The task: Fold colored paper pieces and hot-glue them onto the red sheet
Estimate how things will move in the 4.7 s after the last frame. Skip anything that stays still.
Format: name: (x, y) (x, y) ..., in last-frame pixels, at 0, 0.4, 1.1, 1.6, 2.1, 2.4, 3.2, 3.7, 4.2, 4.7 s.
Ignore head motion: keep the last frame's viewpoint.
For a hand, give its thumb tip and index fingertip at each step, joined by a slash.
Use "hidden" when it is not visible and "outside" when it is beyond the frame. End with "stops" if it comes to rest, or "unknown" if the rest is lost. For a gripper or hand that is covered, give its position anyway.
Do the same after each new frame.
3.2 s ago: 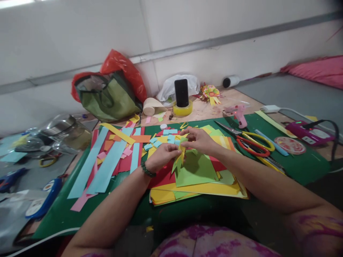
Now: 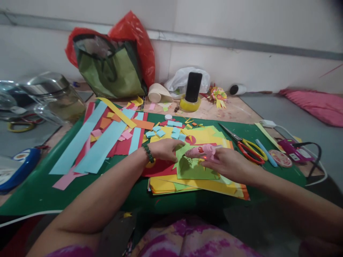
pink hot glue gun: (203, 152) (202, 151) (203, 154) (255, 116) (251, 124) (256, 126) stops
green and yellow notched paper strips: (182, 153) (182, 153) (182, 152) (181, 150) (182, 150) (185, 149) (185, 149) (182, 144) stops
left hand: (176, 160)/(186, 148) (175, 161)/(185, 149) (175, 160)/(185, 148) (173, 152)/(179, 143) (173, 146)/(178, 146) (176, 149)/(179, 143) (184, 147)/(175, 151) (181, 140)/(172, 143) (184, 142)/(180, 147) (186, 141)/(177, 145)
right hand: (200, 160)/(209, 168) (200, 157)/(212, 164) (200, 162)/(217, 168) (247, 115)/(254, 131) (242, 129)/(252, 139) (194, 146)/(189, 143) (193, 141)/(190, 141) (209, 153)/(208, 153) (191, 138)/(188, 141) (189, 134)/(185, 136)

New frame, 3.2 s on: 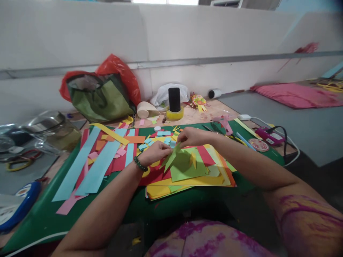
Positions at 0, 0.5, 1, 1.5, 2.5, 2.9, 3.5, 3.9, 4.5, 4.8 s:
green and yellow notched paper strips: (174, 154) (170, 150) (173, 150) (172, 150) (172, 144) (174, 143) (175, 144) (173, 147) stops
left hand: (172, 152)/(165, 157) (169, 147)/(161, 150) (171, 148)/(168, 153) (172, 146)/(165, 151) (173, 144)/(173, 147) (175, 145)/(174, 145) (176, 145)/(175, 140) (176, 140)/(171, 142) (174, 138)/(169, 141) (174, 137)/(169, 141)
right hand: (179, 146)/(178, 146) (196, 153)/(196, 153) (176, 143)/(175, 146) (175, 141)/(173, 142) (170, 140)/(174, 132) (172, 139)/(176, 131) (172, 140)/(175, 131) (168, 148)/(169, 132) (169, 146)/(168, 134) (169, 145)/(168, 134)

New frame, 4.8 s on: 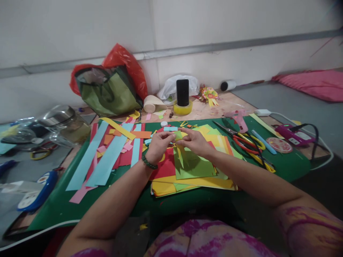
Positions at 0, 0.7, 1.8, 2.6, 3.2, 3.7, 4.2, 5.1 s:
green and yellow notched paper strips: (180, 145) (181, 145) (179, 142) (180, 144) (181, 144) (180, 144) (176, 144) (193, 125)
left hand: (181, 134)/(176, 138) (181, 135)/(177, 138) (181, 134)/(175, 138) (183, 136)/(177, 138) (183, 135)/(178, 142) (184, 137)/(174, 144) (181, 136)/(176, 143) (166, 125)/(164, 125)
right hand: (176, 141)/(175, 130) (178, 139)/(176, 130) (176, 144)/(176, 133) (178, 141)/(177, 130) (177, 142)/(178, 131) (178, 140)/(181, 127) (177, 139)/(179, 126) (201, 118)/(203, 110)

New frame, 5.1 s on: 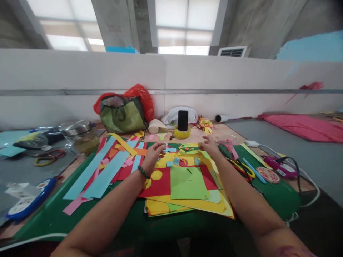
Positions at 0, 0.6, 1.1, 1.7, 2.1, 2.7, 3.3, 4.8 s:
green and yellow notched paper strips: (191, 148) (193, 141) (172, 160) (195, 152) (198, 154) (193, 147) (197, 153) (197, 153)
long yellow paper strip: (124, 144) (124, 144) (124, 144) (126, 146) (125, 146) (125, 147) (129, 150) (123, 138)
left hand: (168, 145)/(166, 145) (165, 146)/(163, 145) (184, 164)/(187, 159) (110, 126)/(112, 130) (117, 137)/(115, 132) (123, 136)/(121, 132) (120, 137)/(121, 136) (136, 153)/(131, 153)
right hand: (198, 142)/(200, 136) (203, 141)/(206, 135) (179, 152)/(180, 141) (201, 148)/(202, 142) (205, 150)/(206, 148) (201, 142)/(201, 139) (206, 139)/(206, 139) (204, 139)/(203, 139)

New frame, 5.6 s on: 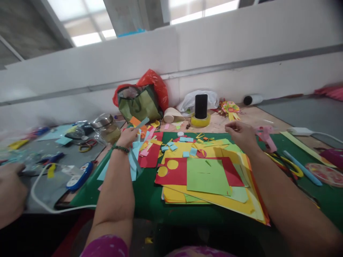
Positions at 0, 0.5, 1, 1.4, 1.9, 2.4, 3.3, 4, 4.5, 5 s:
long orange paper strip: (157, 138) (158, 137) (158, 137) (158, 137) (158, 137) (161, 136) (175, 135) (195, 133) (194, 140) (190, 159)
wide light blue paper strip: hidden (133, 142) (137, 146) (135, 139) (132, 148) (128, 160) stops
right hand: (226, 128)/(225, 127) (225, 128)/(224, 128) (224, 129)/(224, 129) (223, 130)/(223, 130) (226, 127)/(224, 127) (225, 128)/(223, 128) (227, 122)/(226, 125) (206, 140)/(204, 130) (217, 142)/(213, 135) (206, 154)/(206, 150)

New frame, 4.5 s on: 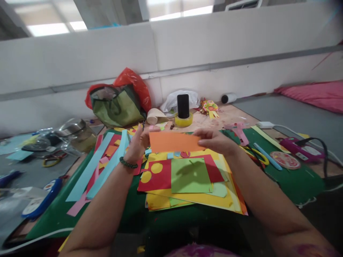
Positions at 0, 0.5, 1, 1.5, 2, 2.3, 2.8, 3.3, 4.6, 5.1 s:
long orange paper strip: (176, 142) (173, 162) (175, 158) (178, 166) (179, 162) (142, 136) (122, 175) stops
short orange paper strip: (111, 151) (111, 151) (111, 151) (111, 151) hidden hidden hidden hidden (194, 174) (195, 175)
left hand: (141, 123)/(161, 132) (175, 164)/(172, 171) (171, 164)/(166, 168) (179, 171)/(175, 173) (178, 172)/(178, 169) (147, 143)/(145, 145) unknown
right hand: (198, 143)/(193, 136) (188, 155)/(188, 150) (188, 148)/(194, 149) (187, 145)/(191, 147) (189, 147)/(196, 150) (192, 136)/(196, 141) (191, 137)/(196, 140) (191, 137)/(196, 140) (206, 178)/(199, 177) (201, 177)/(199, 180)

